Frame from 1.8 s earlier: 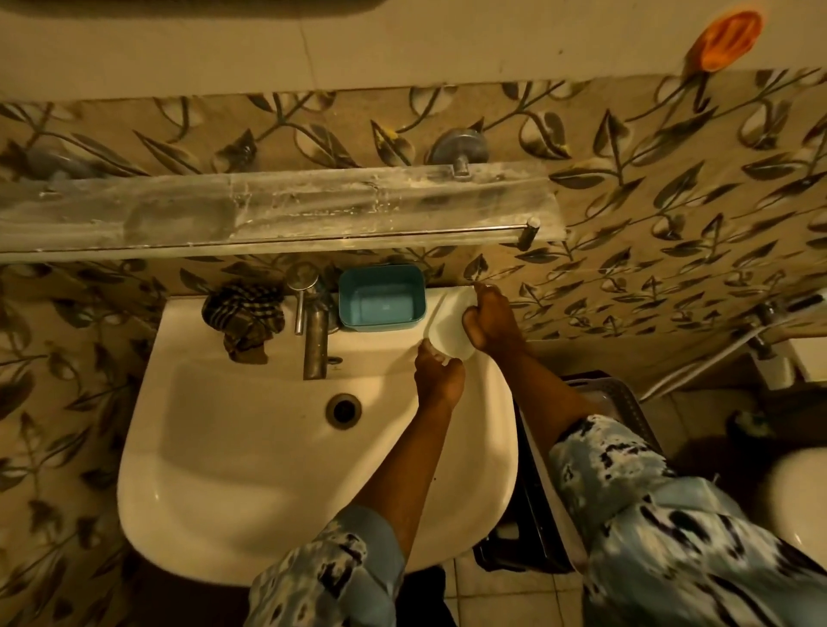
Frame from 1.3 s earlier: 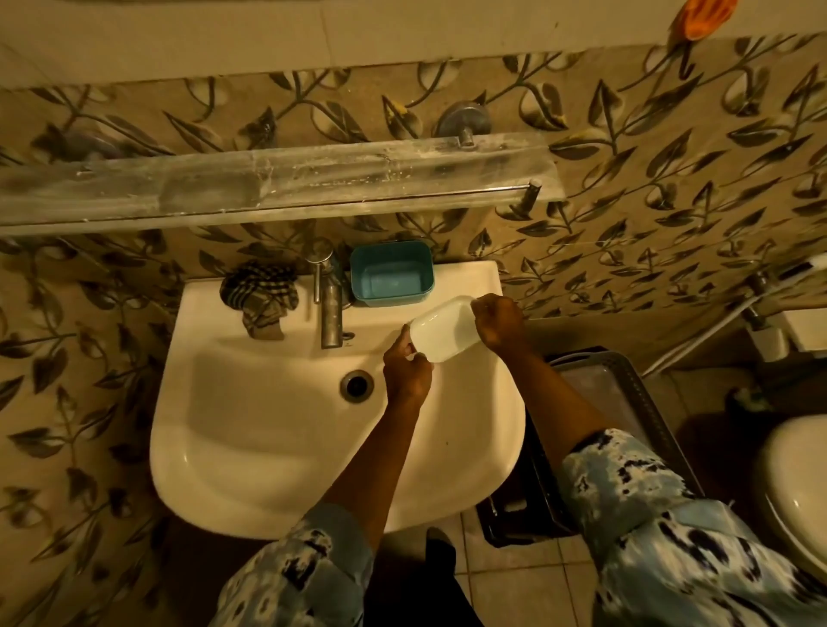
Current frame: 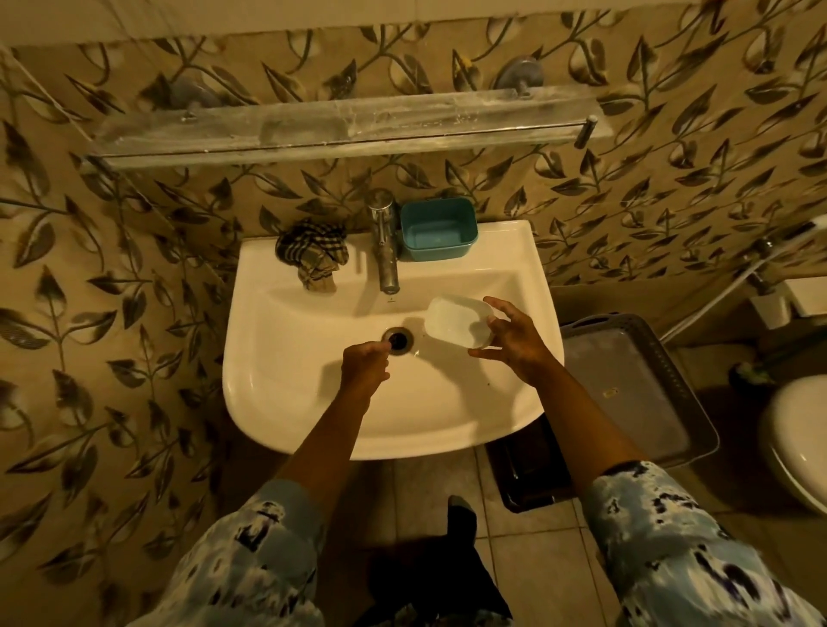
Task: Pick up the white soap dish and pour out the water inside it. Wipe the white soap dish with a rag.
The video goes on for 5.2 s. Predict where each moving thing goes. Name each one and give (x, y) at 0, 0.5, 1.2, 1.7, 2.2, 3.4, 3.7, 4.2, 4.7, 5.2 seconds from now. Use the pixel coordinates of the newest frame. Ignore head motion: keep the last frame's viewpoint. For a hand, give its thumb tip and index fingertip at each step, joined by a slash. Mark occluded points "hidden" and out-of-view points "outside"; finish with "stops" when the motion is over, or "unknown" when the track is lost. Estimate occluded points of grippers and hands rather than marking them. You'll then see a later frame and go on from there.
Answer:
white soap dish: (459, 322) (469, 306) (467, 278) (461, 261) (460, 295) (429, 339) (442, 333) (465, 312) (464, 331) (464, 329)
checkered rag: (313, 251) (313, 251) (313, 251) (313, 251) (313, 251) (313, 251) (313, 251) (313, 251) (321, 241) (334, 275)
left hand: (386, 352)/(392, 349) (372, 368)/(377, 366) (371, 370)/(377, 365) (374, 362)/(378, 361) (372, 367)/(375, 367) (405, 325)/(399, 318) (422, 314)/(411, 307) (372, 321)/(378, 317) (329, 274)/(299, 237) (340, 283)/(318, 297)
right hand: (485, 320)/(482, 304) (493, 303)/(495, 286) (487, 275)/(486, 250) (482, 264)/(479, 232) (473, 306)/(464, 269) (459, 363)/(441, 327) (437, 345)/(450, 314) (460, 322)/(471, 301) (479, 320)/(453, 326) (484, 319)/(447, 323)

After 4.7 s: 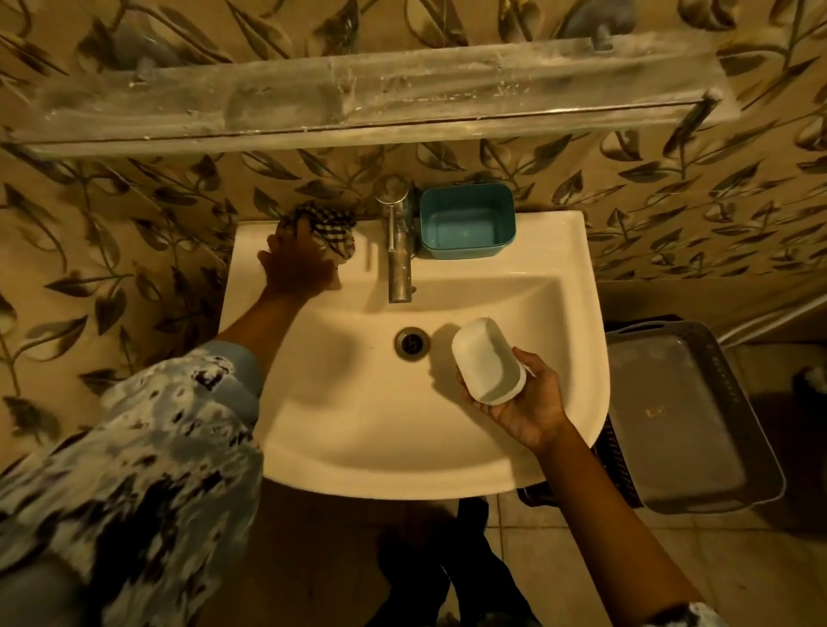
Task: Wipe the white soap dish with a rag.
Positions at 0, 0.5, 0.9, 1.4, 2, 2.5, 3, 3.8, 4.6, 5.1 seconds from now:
white soap dish: (487, 361) (488, 355) (467, 410) (478, 401) (493, 403) (506, 399) (517, 389) (497, 355) (515, 360) (513, 358)
checkered rag: (326, 230) (335, 281) (451, 353) (492, 409) (479, 398) (490, 382) (524, 410) (504, 382) (482, 377) (471, 349)
left hand: (334, 269)/(300, 224) (340, 292)/(317, 304) (456, 382)/(437, 356) (477, 444)/(486, 416) (460, 429)/(474, 409) (495, 364)/(501, 375) (509, 424)/(526, 395) (502, 404)/(499, 377) (491, 399)/(475, 360) (486, 378)/(475, 343)
right hand: (508, 352)/(475, 347) (513, 349)/(469, 341) (470, 361)/(434, 366) (492, 390)/(463, 388) (505, 379)/(486, 362) (522, 377)/(513, 348) (538, 371)/(500, 368) (523, 344)/(511, 327) (531, 325)/(523, 321) (510, 332)/(516, 316)

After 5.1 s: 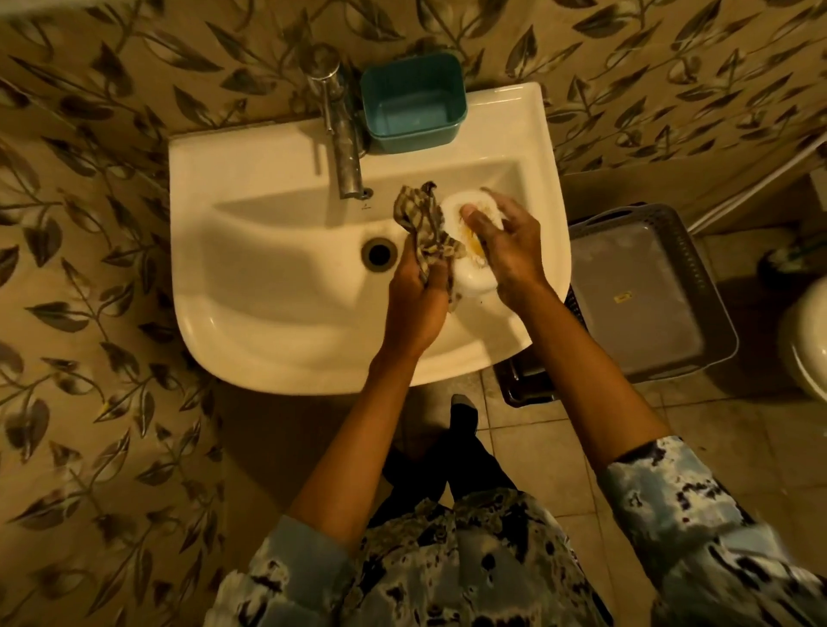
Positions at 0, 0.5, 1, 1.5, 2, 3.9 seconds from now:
white soap dish: (472, 240) (472, 219) (442, 245) (447, 286) (448, 315) hidden
checkered rag: (425, 230) (425, 242) (394, 242) (410, 304) (467, 265) (461, 275)
left hand: (443, 256)/(430, 226) (439, 267)/(423, 237) (405, 254)/(400, 233) (410, 299)/(422, 286) (436, 272)/(451, 255) (433, 309)/(448, 259)
right hand: (465, 211)/(471, 198) (488, 193)/(452, 191) (465, 212)/(445, 193) (454, 246)/(433, 232) (440, 265)/(419, 273) (485, 230)/(460, 255)

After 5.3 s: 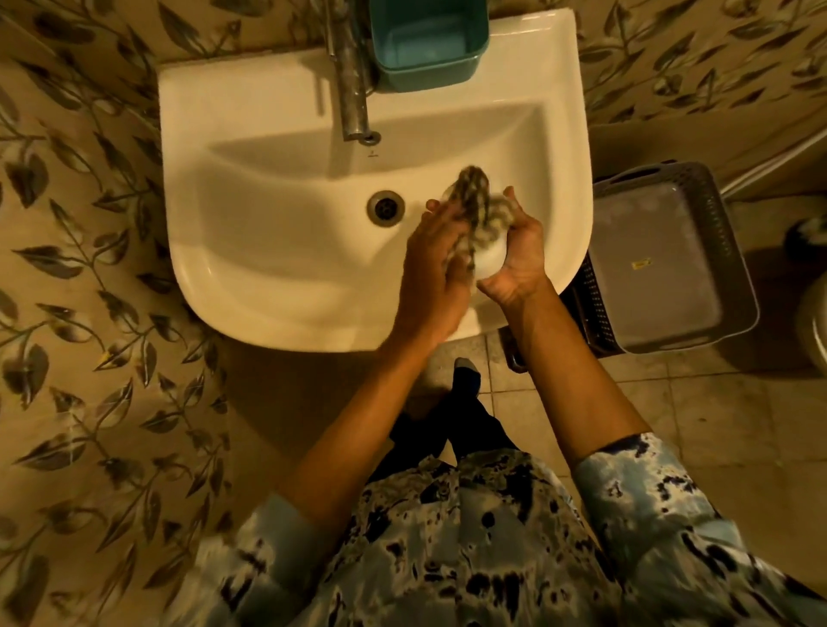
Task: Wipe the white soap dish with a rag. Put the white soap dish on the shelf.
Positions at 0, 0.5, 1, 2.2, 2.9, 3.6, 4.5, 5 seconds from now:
white soap dish: (488, 246) (495, 220) (502, 195) (427, 160) (241, 28) outside outside outside
checkered rag: (476, 212) (461, 243) (448, 272) (265, 83) (268, 96) stops

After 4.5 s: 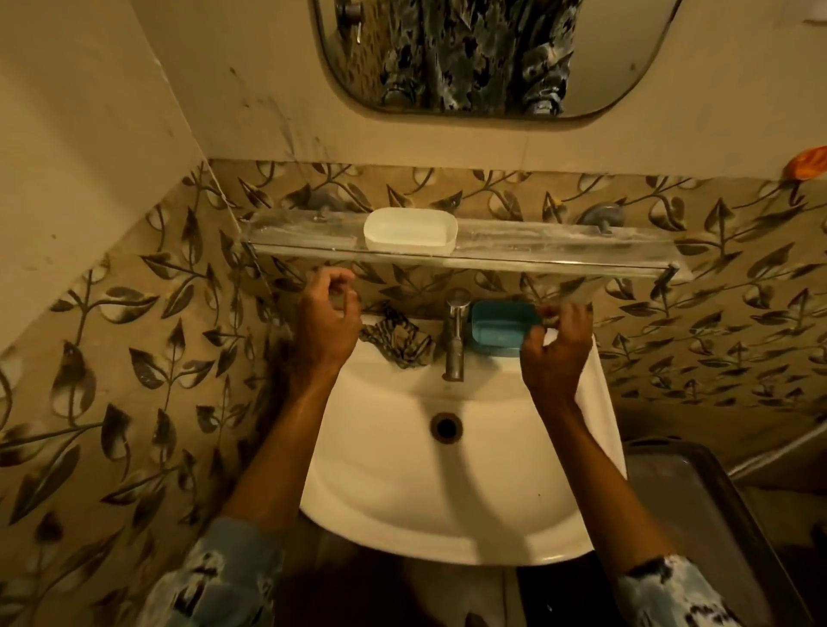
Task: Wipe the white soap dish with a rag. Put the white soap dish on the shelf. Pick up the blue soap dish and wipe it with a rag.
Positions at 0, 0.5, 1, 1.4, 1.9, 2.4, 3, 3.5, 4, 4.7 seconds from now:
checkered rag: (398, 339) (398, 339) (401, 335) (437, 362) (540, 439) (550, 385) (561, 430) (545, 486) (538, 411) (513, 438)
blue soap dish: (503, 327) (507, 331) (526, 385) (518, 404) (527, 399) (524, 448) (530, 435) (535, 415) (536, 424) (537, 438)
left hand: (351, 289)/(352, 276) (395, 386)/(391, 365) (404, 359)/(402, 339) (428, 346)/(420, 336) (522, 450)/(532, 412) (537, 393)/(544, 363) (542, 430)/(539, 396) (518, 493)/(543, 449) (532, 412)/(534, 390) (506, 400)/(503, 379)
right hand: (536, 330)/(537, 314) (516, 359)/(509, 355) (547, 380)/(543, 385) (537, 400)/(522, 383) (545, 401)/(526, 385) (546, 419)/(531, 405) (566, 417)/(524, 413) (563, 397)/(537, 403) (536, 431)/(512, 446) (545, 423)/(539, 462)

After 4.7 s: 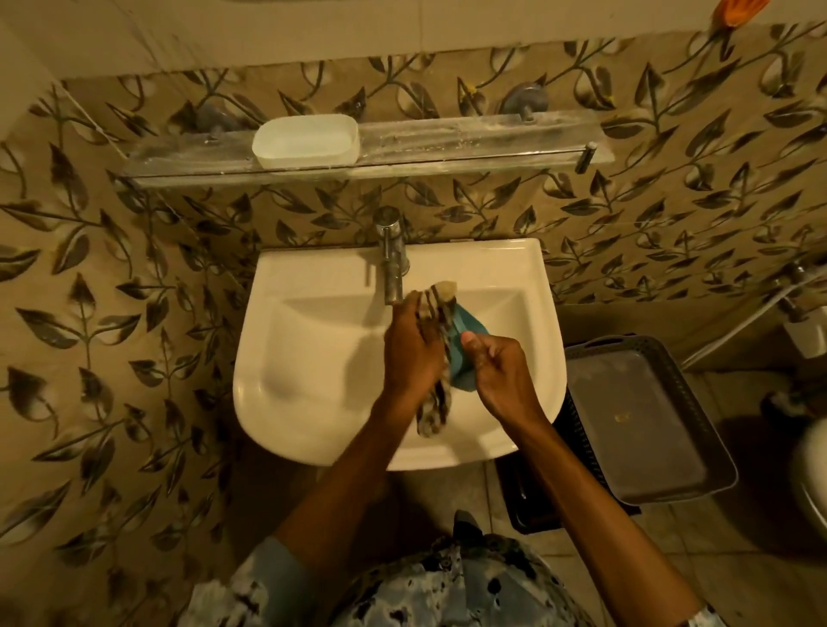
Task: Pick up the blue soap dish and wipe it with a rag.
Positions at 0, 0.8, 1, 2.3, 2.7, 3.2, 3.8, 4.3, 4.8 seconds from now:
checkered rag: (437, 349) (473, 309) (455, 296) (436, 319) (510, 314) (495, 311) (451, 335) (440, 331) (448, 272)
blue soap dish: (465, 346) (512, 333) (508, 338) (497, 336) (482, 317) (466, 296) (483, 325) (481, 336) (464, 335)
left hand: (430, 314)/(429, 293) (497, 302)/(494, 270) (457, 306)/(458, 281) (445, 301)/(432, 276) (547, 317)/(520, 282) (511, 314)/(495, 283) (447, 287)/(442, 279) (442, 288)/(453, 293) (457, 275)/(446, 237)
right hand: (466, 330)/(463, 368) (540, 296)/(517, 315) (550, 301)/(533, 329) (516, 277)/(514, 324) (497, 297)/(500, 316) (492, 291)/(487, 312) (510, 296)/(494, 315) (518, 302)/(498, 319) (496, 286)/(466, 294)

